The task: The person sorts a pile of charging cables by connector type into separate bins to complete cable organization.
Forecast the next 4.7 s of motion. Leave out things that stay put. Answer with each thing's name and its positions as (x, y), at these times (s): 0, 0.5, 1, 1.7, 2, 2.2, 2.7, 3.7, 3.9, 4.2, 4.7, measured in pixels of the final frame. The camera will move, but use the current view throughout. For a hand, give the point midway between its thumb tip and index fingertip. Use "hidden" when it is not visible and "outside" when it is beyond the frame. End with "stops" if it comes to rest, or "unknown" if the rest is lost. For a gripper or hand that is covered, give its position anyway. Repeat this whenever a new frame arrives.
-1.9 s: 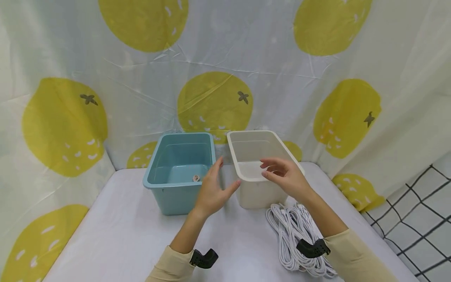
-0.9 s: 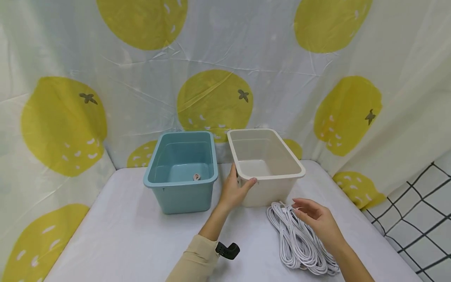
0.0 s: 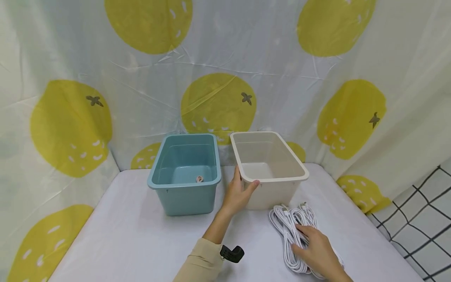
bundled white charging cable: (297, 235) (298, 230) (301, 224) (308, 192) (298, 177) (291, 170) (279, 159) (251, 176) stops
right hand: (299, 237) (301, 232) (307, 226) (312, 194) (303, 178) (298, 172) (285, 161) (279, 151) (280, 151) (283, 154) (289, 164)

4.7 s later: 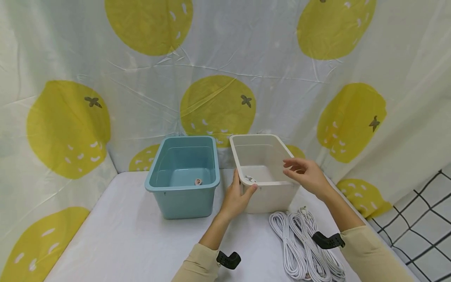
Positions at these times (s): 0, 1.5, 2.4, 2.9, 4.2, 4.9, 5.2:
bundled white charging cable: (309, 247) (309, 247) (309, 247) (310, 246) (316, 233) (321, 215) (319, 201)
right hand: (288, 167) (309, 222) (308, 239) (310, 244) (319, 229) (321, 211) (318, 197)

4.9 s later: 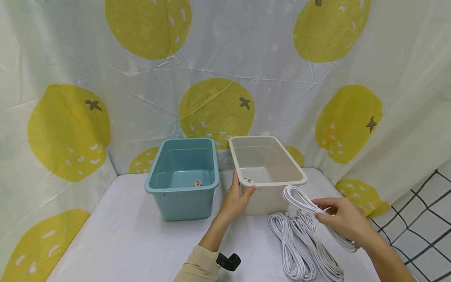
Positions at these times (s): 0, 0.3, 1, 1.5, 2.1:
bundled white charging cable: (319, 215) (317, 201) (295, 172) (284, 162) (257, 178)
right hand: (319, 211) (316, 197) (295, 170) (285, 158) (280, 152)

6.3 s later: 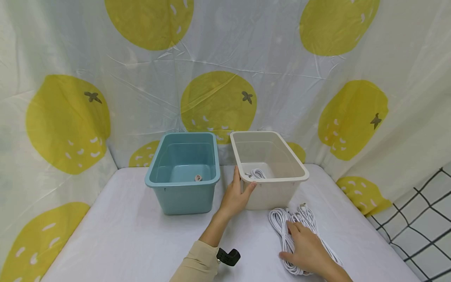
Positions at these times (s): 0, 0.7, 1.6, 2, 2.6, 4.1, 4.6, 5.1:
bundled white charging cable: (288, 240) (289, 239) (298, 233) (300, 229) (306, 218) (304, 166) (293, 152) (283, 143)
right hand: (288, 239) (293, 238) (299, 230) (301, 228) (308, 218) (307, 167) (296, 152) (286, 142)

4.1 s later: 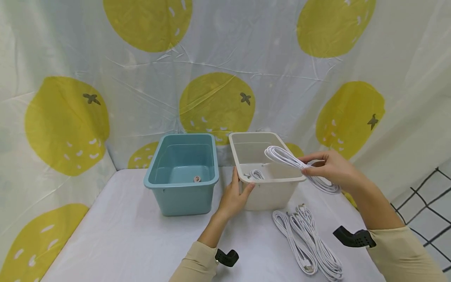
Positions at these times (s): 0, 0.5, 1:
bundled white charging cable: (302, 166) (291, 153) (281, 144)
right hand: (305, 168) (294, 152) (284, 143)

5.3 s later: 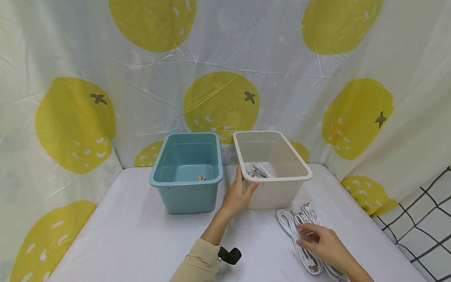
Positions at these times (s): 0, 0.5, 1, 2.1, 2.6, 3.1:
bundled white charging cable: (298, 242) (298, 242) (297, 242) (301, 232) (311, 220) (313, 193)
right hand: (302, 237) (298, 242) (298, 242) (302, 233) (312, 219) (316, 195)

